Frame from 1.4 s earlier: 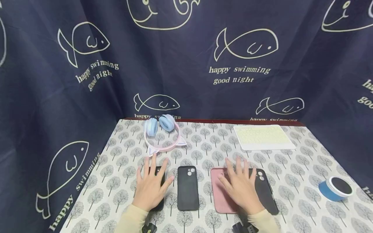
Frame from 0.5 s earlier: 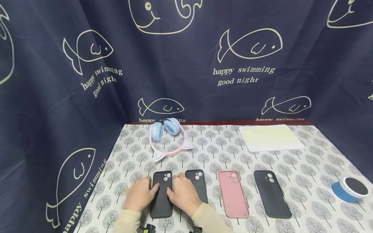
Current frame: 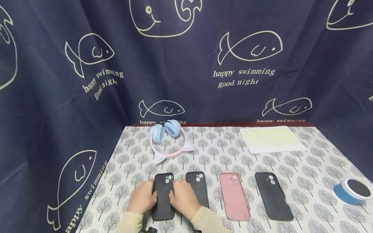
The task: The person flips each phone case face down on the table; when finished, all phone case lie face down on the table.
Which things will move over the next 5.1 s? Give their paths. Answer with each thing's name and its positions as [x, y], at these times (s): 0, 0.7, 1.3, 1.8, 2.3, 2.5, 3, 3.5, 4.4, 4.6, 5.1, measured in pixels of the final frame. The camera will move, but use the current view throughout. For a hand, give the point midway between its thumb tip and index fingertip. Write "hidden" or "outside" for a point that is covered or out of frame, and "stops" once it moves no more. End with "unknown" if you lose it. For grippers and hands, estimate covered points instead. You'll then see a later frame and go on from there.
black phone case: [163, 196] [164, 193] [165, 194] [165, 193] [165, 194] [166, 194] [169, 193] [169, 186] [166, 189] [166, 192] [165, 194]
left hand: [159, 190] [160, 180] [167, 179] [166, 179] [168, 179] [168, 177] [168, 182] [168, 177] [164, 182] [164, 186] [164, 192]
right hand: [176, 192] [174, 190] [174, 191] [173, 191] [174, 190] [175, 184] [170, 181] [173, 175] [177, 181] [176, 186] [176, 190]

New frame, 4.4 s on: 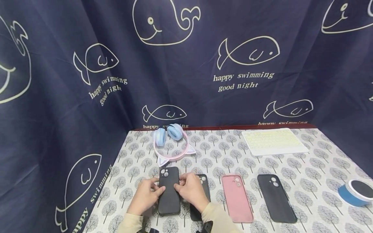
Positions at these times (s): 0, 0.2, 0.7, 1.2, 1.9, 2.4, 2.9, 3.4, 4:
left hand: [167, 185] [167, 188] [166, 194] [166, 194] [188, 182] [196, 192] [195, 193] [194, 189] [200, 185]
right hand: [179, 183] [178, 188] [179, 192] [178, 193] [213, 179] [212, 187] [211, 188] [212, 187] [207, 188]

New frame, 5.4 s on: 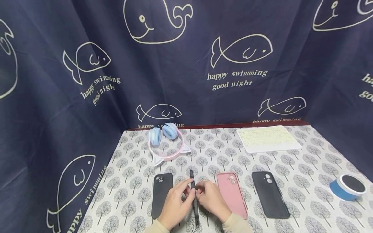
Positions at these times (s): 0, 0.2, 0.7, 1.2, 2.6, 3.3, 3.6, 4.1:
black phone case: [194, 197] [195, 197] [197, 196] [196, 190] [194, 194] stops
left hand: [198, 186] [195, 184] [195, 187] [191, 182] [190, 192] [191, 193] [190, 191] [201, 183]
right hand: [200, 190] [200, 183] [197, 186] [199, 180] [202, 187] [203, 189] [203, 188] [219, 179]

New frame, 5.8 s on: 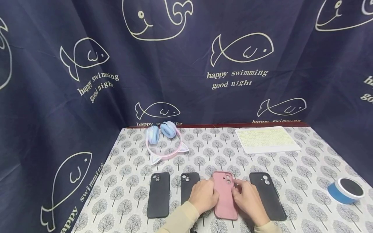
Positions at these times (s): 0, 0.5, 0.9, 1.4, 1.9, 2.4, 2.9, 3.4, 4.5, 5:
pink phone case: [224, 195] [224, 194] [224, 192] [224, 192] [223, 192] [225, 192] [225, 192] [228, 193] [229, 182] [227, 185]
left hand: [218, 192] [217, 192] [221, 188] [224, 187] [227, 179] [230, 182] [227, 179] [226, 186] [222, 176] [222, 183]
right hand: [237, 186] [236, 187] [235, 187] [230, 188] [228, 190] [226, 189] [233, 179] [231, 182] [241, 176] [239, 179]

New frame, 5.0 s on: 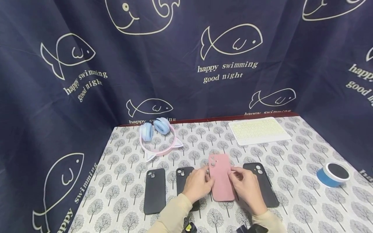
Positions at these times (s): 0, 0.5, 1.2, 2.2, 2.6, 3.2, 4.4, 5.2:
black phone case: [262, 184] [262, 184] [262, 184] [261, 185] [260, 185] [259, 183] [256, 180] [254, 181]
left hand: [217, 176] [215, 182] [214, 183] [255, 184] [256, 186] [252, 184] [264, 181] [265, 181]
right hand: [233, 171] [230, 174] [230, 176] [270, 176] [271, 179] [271, 178] [262, 180] [257, 181]

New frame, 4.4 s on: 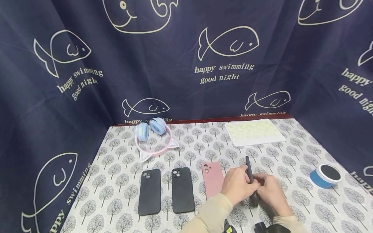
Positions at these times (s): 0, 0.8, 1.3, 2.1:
left hand: [259, 182] [260, 182] [254, 173] [251, 177]
right hand: [257, 181] [253, 181] [260, 168] [265, 170]

